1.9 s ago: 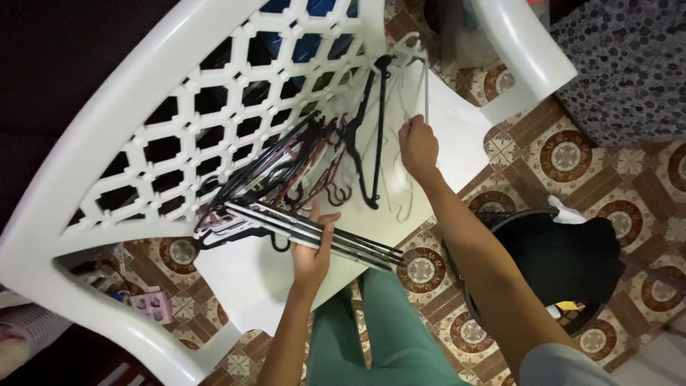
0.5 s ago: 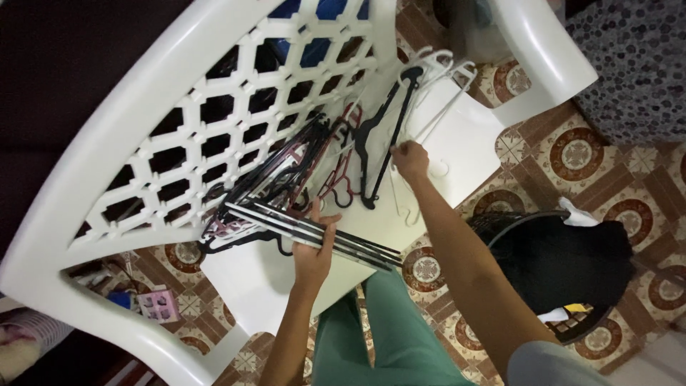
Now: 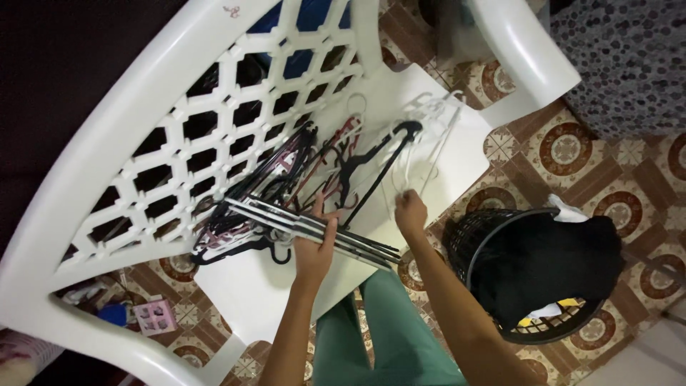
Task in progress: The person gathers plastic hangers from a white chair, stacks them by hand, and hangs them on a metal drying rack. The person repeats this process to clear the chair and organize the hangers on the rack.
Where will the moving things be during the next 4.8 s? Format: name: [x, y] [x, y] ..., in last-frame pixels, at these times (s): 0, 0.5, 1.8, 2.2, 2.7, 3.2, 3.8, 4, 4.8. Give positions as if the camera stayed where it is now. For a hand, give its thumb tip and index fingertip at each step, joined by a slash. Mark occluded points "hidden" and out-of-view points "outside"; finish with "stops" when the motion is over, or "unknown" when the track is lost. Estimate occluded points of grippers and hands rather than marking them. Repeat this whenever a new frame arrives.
stack of plastic hangers: [314, 231] [340, 218] [324, 208] [315, 211] [317, 214] [329, 223] [336, 218] [343, 226] [318, 225]
white plastic hanger: [431, 145] [443, 138] [435, 130] [443, 152] [440, 160] [440, 157] [436, 141] [437, 139] [390, 146]
white plastic hanger: [405, 139] [413, 149] [408, 180] [417, 193] [414, 199] [409, 190] [405, 181] [409, 191] [386, 207]
thick black plastic hanger: [370, 172] [369, 183] [374, 186] [380, 196] [376, 201] [371, 196] [377, 196] hidden hidden
left hand: [334, 219]/[320, 193] [375, 197]/[368, 192] [364, 198]/[371, 167] [366, 210]/[374, 179] [364, 208]/[372, 190] [380, 202]/[370, 178] [386, 206]/[379, 182] [375, 187]/[363, 172] [339, 194]/[333, 202]
right hand: [398, 196]/[402, 197] [434, 221]/[433, 214] [483, 216]/[469, 201] [483, 233]/[491, 232] [478, 227]/[495, 231] [463, 231]/[469, 239] [467, 208]/[466, 194] [444, 236]/[443, 217] [447, 216]/[432, 202]

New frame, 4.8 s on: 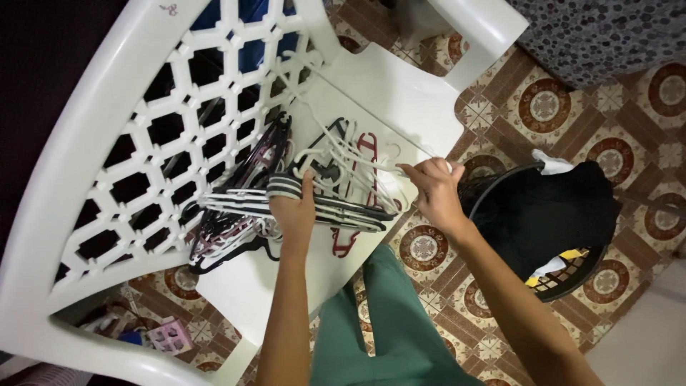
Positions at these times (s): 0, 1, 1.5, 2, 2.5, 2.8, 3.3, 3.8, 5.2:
stack of plastic hangers: [295, 207] [279, 204] [295, 205] [286, 204] [230, 238] [252, 244] [264, 235] [259, 231] [267, 259]
white plastic hanger: [354, 120] [317, 112] [303, 118] [297, 127] [292, 109] [248, 117] [267, 136] [328, 102] [315, 156]
white plastic hanger: [348, 172] [332, 170] [309, 171] [289, 170] [269, 175] [280, 188] [277, 186] [274, 178] [274, 178]
left hand: [309, 173]/[306, 182] [299, 177]/[292, 193] [274, 169]/[278, 179] [249, 176]/[252, 178] [213, 214]/[193, 204] [278, 201]/[264, 202] [265, 195]/[270, 209] [251, 197]/[233, 189] [282, 263]/[263, 231]
right hand: [421, 179]/[403, 167] [414, 148]/[379, 138] [397, 165]/[374, 152] [392, 161]/[369, 156] [360, 161]/[354, 154] [342, 172]/[332, 164] [363, 159]/[341, 152] [382, 161]/[375, 148] [349, 187]/[345, 179]

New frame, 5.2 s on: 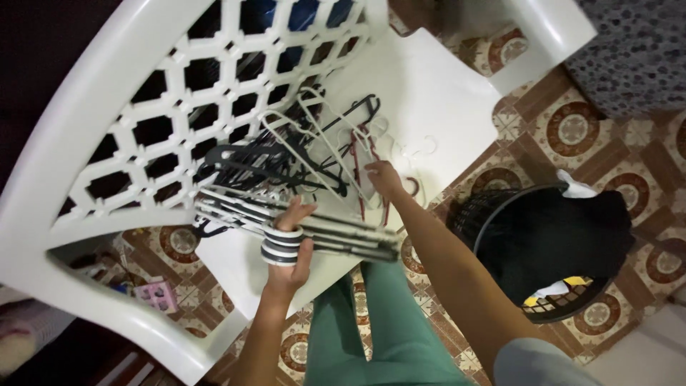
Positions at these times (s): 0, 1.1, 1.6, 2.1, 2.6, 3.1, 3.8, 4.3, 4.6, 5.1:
stack of plastic hangers: [295, 227] [297, 246] [345, 243] [350, 232] [346, 203] [333, 212] [307, 224] [292, 229] [288, 227] [326, 225]
white plastic hanger: [341, 137] [463, 150] [367, 199] [372, 191] hidden hidden hidden hidden hidden hidden
red plastic hanger: [368, 177] [368, 177] [368, 177] [368, 177] [368, 177] [378, 173] [382, 162] [376, 158] [378, 148] [275, 227]
left hand: [310, 234]/[296, 198] [320, 241]/[328, 231] [378, 259]/[384, 227] [372, 239]/[374, 222] [392, 232]/[368, 179] [363, 218]/[357, 212] [330, 241]/[300, 192] [315, 234]/[295, 205] [313, 229]/[300, 200] [363, 246]/[356, 216]
right hand: [370, 175]/[367, 166] [487, 135]/[479, 140] [374, 201]/[357, 195] [368, 187]/[363, 176] [383, 146]/[375, 125] [411, 191]/[419, 197] [403, 161]/[405, 161] [417, 152]/[428, 152] [426, 139]/[425, 139] [330, 218]/[314, 208]

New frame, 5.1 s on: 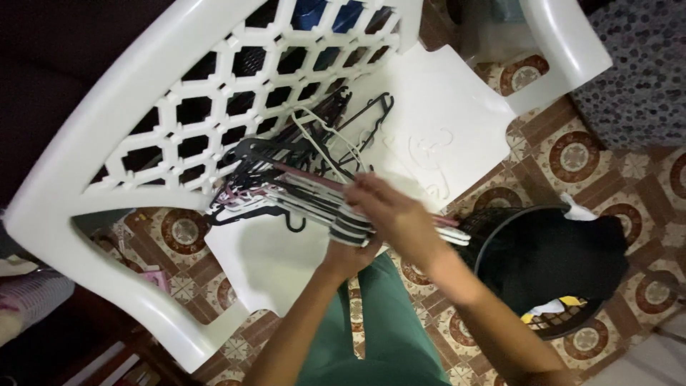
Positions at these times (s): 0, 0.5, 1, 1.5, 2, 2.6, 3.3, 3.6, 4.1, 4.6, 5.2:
stack of plastic hangers: [348, 214] [304, 225] [277, 240] [290, 230] [322, 217] [293, 235] [242, 267] [248, 266] [261, 255] [269, 243] [282, 246]
white plastic hanger: [327, 142] [327, 142] [322, 135] [373, 125] [441, 150] hidden hidden hidden hidden hidden hidden
thick black plastic hanger: [284, 159] [284, 159] [284, 159] [284, 159] [284, 159] [284, 159] [278, 158] [282, 155] [288, 153] [286, 151] [326, 157]
left hand: [383, 237]/[379, 207] [337, 235]/[297, 190] [307, 242]/[278, 209] [320, 234]/[292, 200] [356, 231]/[339, 186] [316, 243]/[270, 196] [254, 274]/[206, 243] [264, 270]/[217, 237] [279, 261]/[236, 224] [291, 247]/[244, 211] [313, 262]/[294, 218]
right hand: [362, 201]/[348, 190] [358, 140]/[355, 138] [336, 161]/[335, 157] [397, 137]/[390, 133] [426, 149]/[415, 154] [378, 158]/[368, 148] [331, 148]/[330, 141] [337, 139]/[338, 132] [322, 140]/[332, 136] [325, 145]/[329, 137] [353, 142]/[349, 147]

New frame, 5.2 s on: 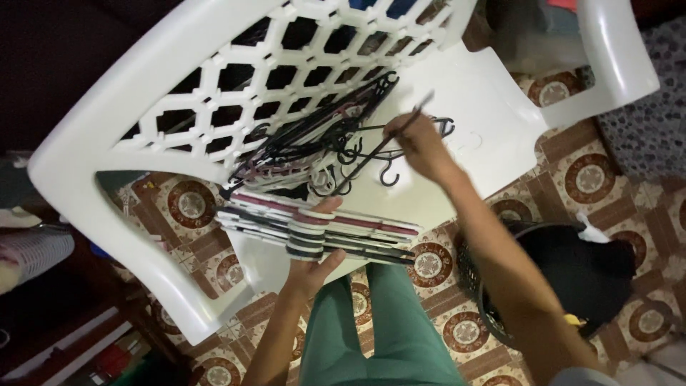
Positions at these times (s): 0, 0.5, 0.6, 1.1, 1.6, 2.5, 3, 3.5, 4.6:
stack of plastic hangers: [316, 229] [350, 232] [356, 230] [356, 216] [329, 217] [334, 229] [337, 229] [339, 221] [366, 209]
thick black plastic hanger: [386, 143] [389, 128] [404, 129] [364, 186] hidden hidden hidden hidden hidden
thin black plastic hanger: [394, 142] [394, 142] [394, 142] [394, 142] [394, 142] [408, 165] [433, 140] [419, 101] [480, 122]
left hand: [346, 249]/[331, 203] [388, 265]/[379, 196] [392, 267]/[383, 195] [385, 264]/[372, 204] [367, 245]/[330, 193] [367, 246]/[316, 197] [369, 244]/[323, 197] [372, 233]/[326, 184] [396, 222]/[356, 168]
right hand: [393, 134]/[388, 138] [389, 129]/[394, 134] [396, 123]/[399, 123] [359, 189]/[341, 172] [409, 163]/[397, 146] [406, 177]/[390, 165] [398, 159]/[394, 150] [419, 143]/[419, 132] [455, 141]/[443, 137]

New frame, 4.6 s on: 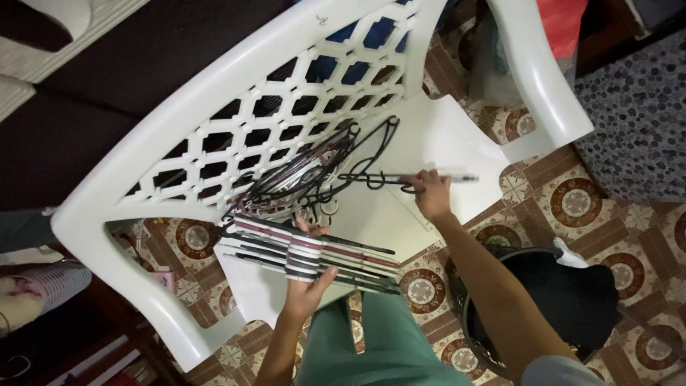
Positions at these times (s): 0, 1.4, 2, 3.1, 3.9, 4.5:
stack of plastic hangers: [311, 255] [379, 378] outside outside outside outside
thin black plastic hanger: [407, 179] [502, 337] outside outside outside outside
left hand: [337, 265]/[303, 221] outside/[414, 340] outside outside outside outside
right hand: [414, 183]/[404, 180] [564, 365]/[569, 349] outside outside outside outside

